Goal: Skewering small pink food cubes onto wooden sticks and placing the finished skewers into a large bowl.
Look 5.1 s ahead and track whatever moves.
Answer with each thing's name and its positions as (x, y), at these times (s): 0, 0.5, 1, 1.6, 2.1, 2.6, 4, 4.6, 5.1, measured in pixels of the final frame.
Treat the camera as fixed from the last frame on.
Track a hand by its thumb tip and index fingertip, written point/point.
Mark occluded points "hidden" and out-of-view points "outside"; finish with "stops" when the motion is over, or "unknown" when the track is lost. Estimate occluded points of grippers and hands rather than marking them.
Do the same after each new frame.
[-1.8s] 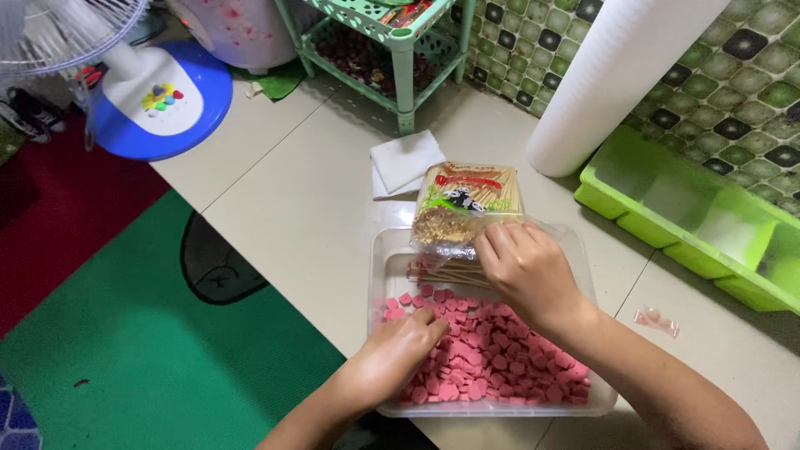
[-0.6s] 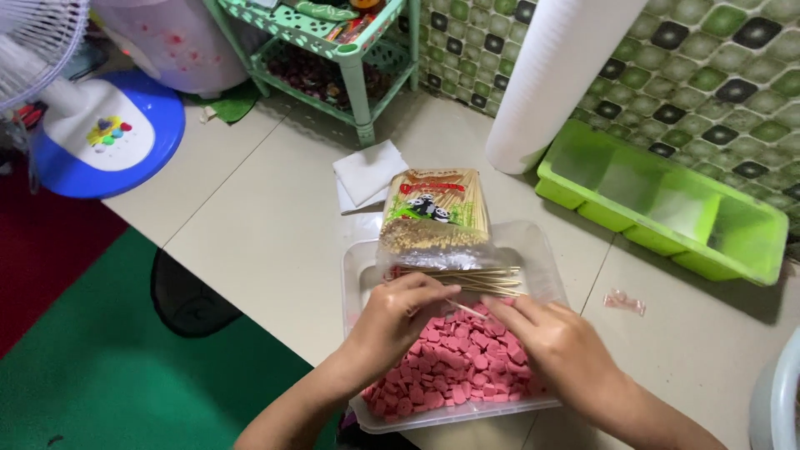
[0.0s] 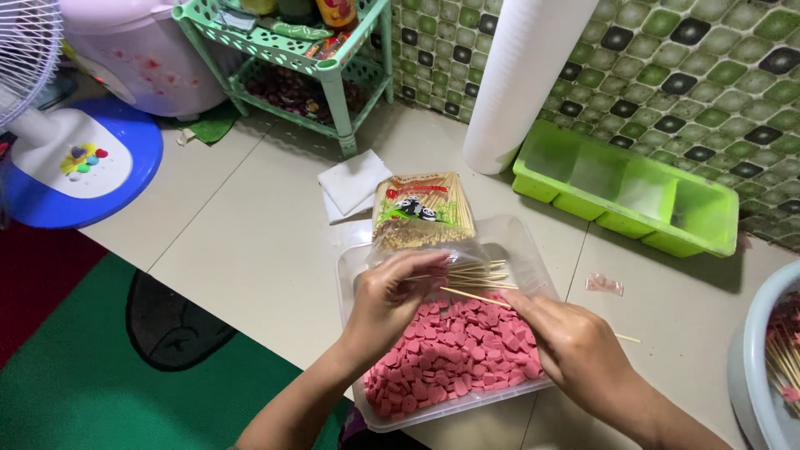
clear plastic tray of pink pieces: (450, 328) (450, 328) (450, 328) (450, 328) (463, 336) (497, 342) (640, 372) stops
plastic bag of bamboo skewers: (422, 217) (422, 217) (422, 217) (422, 217) (426, 217) (511, 241) (718, 288) stops
wooden skewer: (538, 314) (547, 320) (556, 335) hidden hidden hidden hidden hidden hidden
small pink food piece: (440, 278) (440, 289) (455, 309) hidden hidden hidden hidden hidden hidden
left hand: (432, 284)/(449, 251) (441, 302)/(449, 265) (456, 320)/(458, 288) (341, 299)/(322, 282) (350, 297)/(341, 278) (399, 267)/(397, 249) (539, 268)/(533, 240) (558, 350)/(568, 347) (544, 336)/(558, 340)
right hand: (527, 339)/(507, 284) (533, 339)/(515, 289) (537, 357)/(515, 305) (469, 286)/(469, 271) (449, 243)/(433, 220) (554, 259)/(531, 240) (717, 383)/(756, 349) (660, 364)/(641, 345) (623, 327)/(613, 314)

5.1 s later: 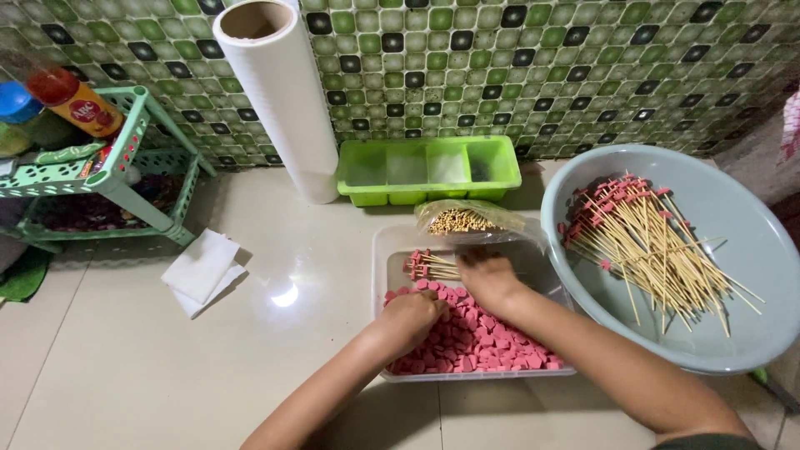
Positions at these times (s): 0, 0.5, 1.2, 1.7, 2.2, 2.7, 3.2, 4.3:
wooden skewer: hidden hidden hidden (601, 267) (535, 259) (523, 278) (519, 279) (505, 276)
small pink food piece: hidden hidden hidden hidden hidden (418, 243) (439, 248) (424, 282)
left hand: (426, 313)/(439, 310) (427, 311)/(439, 308) (438, 304)/(447, 289) (447, 299)/(454, 289) (439, 315)/(448, 311) (417, 248)/(424, 235) (433, 259)/(440, 244) (411, 279)/(416, 241)
right hand: (484, 271)/(473, 265) (468, 274)/(463, 262) (499, 227)/(492, 219) (725, 284)/(727, 275) (642, 276)/(668, 266) (557, 302)/(522, 262) (549, 308)/(513, 262) (490, 277)/(484, 275)

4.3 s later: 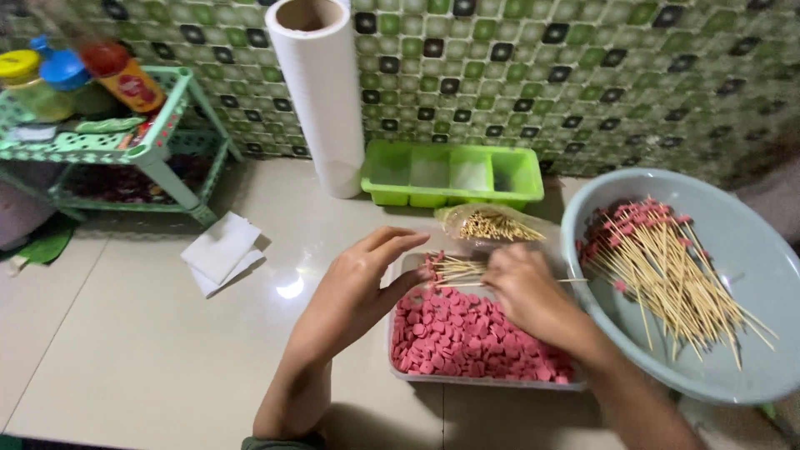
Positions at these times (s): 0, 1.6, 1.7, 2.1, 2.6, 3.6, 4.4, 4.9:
wooden skewer: hidden hidden hidden hidden hidden (561, 299) (551, 301) (528, 308)
left hand: (424, 274)/(431, 237) (410, 312)/(415, 266) (413, 311)/(416, 263) (413, 314)/(416, 268) (415, 318)/(421, 273) (446, 304)/(444, 299) (443, 333)/(450, 333) (461, 356)/(455, 356)
right hand: (497, 283)/(491, 281) (470, 264)/(472, 280) (507, 268)/(466, 257) (490, 273)/(459, 272) (496, 225)/(489, 220) (666, 299)/(672, 294) (581, 316)/(545, 287) (562, 322)/(521, 297)

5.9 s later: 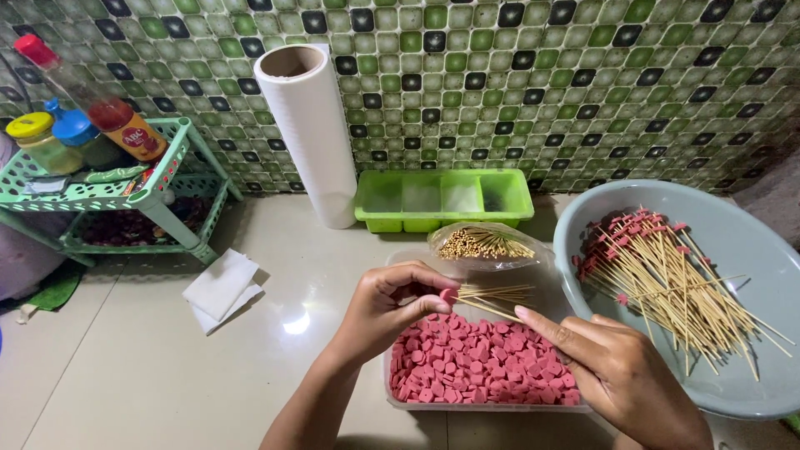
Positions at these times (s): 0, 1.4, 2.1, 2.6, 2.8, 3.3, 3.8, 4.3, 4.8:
wooden skewer: hidden hidden hidden hidden hidden (564, 288) (551, 334) (556, 332) (548, 336)
left hand: (448, 306)/(453, 287) (450, 328)/(449, 311) (414, 341)/(412, 286) (414, 340)/(421, 307) (413, 340)/(422, 309) (431, 331)/(438, 302) (443, 337)/(447, 333) (450, 341)/(443, 312) (467, 383)/(463, 383)
right hand: (567, 362)/(522, 309) (557, 350)/(527, 318) (496, 299)/(491, 298) (509, 257)/(503, 249) (506, 251)/(503, 248) (611, 316)/(626, 306) (663, 367)/(680, 347) (603, 359)/(561, 318) (590, 362)/(550, 322)

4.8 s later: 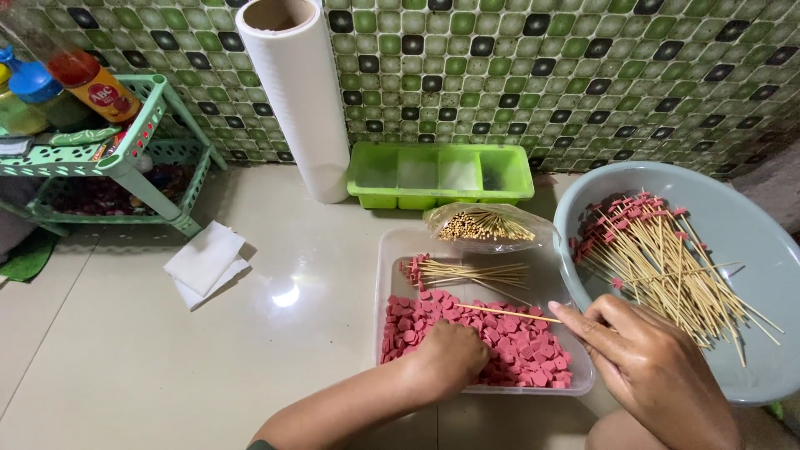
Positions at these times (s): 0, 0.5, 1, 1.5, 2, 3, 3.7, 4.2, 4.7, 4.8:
wooden skewer: hidden hidden hidden hidden hidden hidden hidden (591, 291) (579, 329) (548, 342)
left hand: (463, 363)/(457, 362) (458, 342)/(456, 349) (461, 287)/(465, 262) (456, 290)/(455, 239) (467, 308)/(461, 260) (423, 314)/(429, 271) (422, 324)/(428, 291) (439, 315)/(445, 278) (449, 320)/(453, 318) (455, 330)/(456, 326)
right hand: (594, 348)/(555, 307) (596, 348)/(555, 308) (607, 353)/(560, 295) (609, 349)/(562, 294) (594, 351)/(555, 298) (495, 276)/(490, 277) (518, 228)/(507, 225) (690, 343)/(697, 327) (693, 357)/(701, 344) (572, 356)/(569, 324)

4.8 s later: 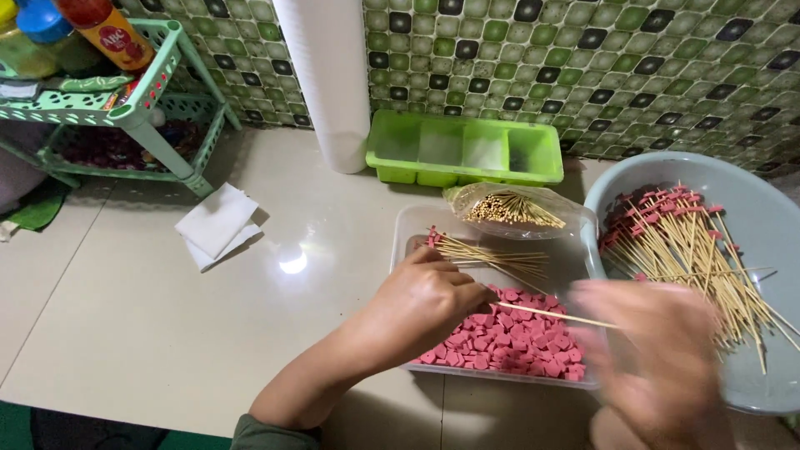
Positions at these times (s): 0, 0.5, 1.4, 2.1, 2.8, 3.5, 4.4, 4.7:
wooden skewer: (575, 319) (579, 290) (582, 295) (579, 299) (564, 303) (515, 268) hidden hidden
small pink food piece: hidden hidden (494, 258) (494, 273) (498, 287) hidden hidden hidden
left hand: (477, 300)/(477, 297) (449, 297)/(441, 312) (485, 266)/(498, 251) (489, 290)/(497, 263) (492, 300)/(489, 281) (453, 298)/(456, 265) (470, 316)/(469, 292) (468, 330)/(465, 319)
right hand: (596, 334)/(598, 302) (617, 326)/(592, 282) (611, 327)/(587, 287) (611, 334)/(581, 288) (596, 333)/(560, 289) (539, 270)/(533, 276) (530, 209)/(520, 200) (539, 206)/(531, 194)

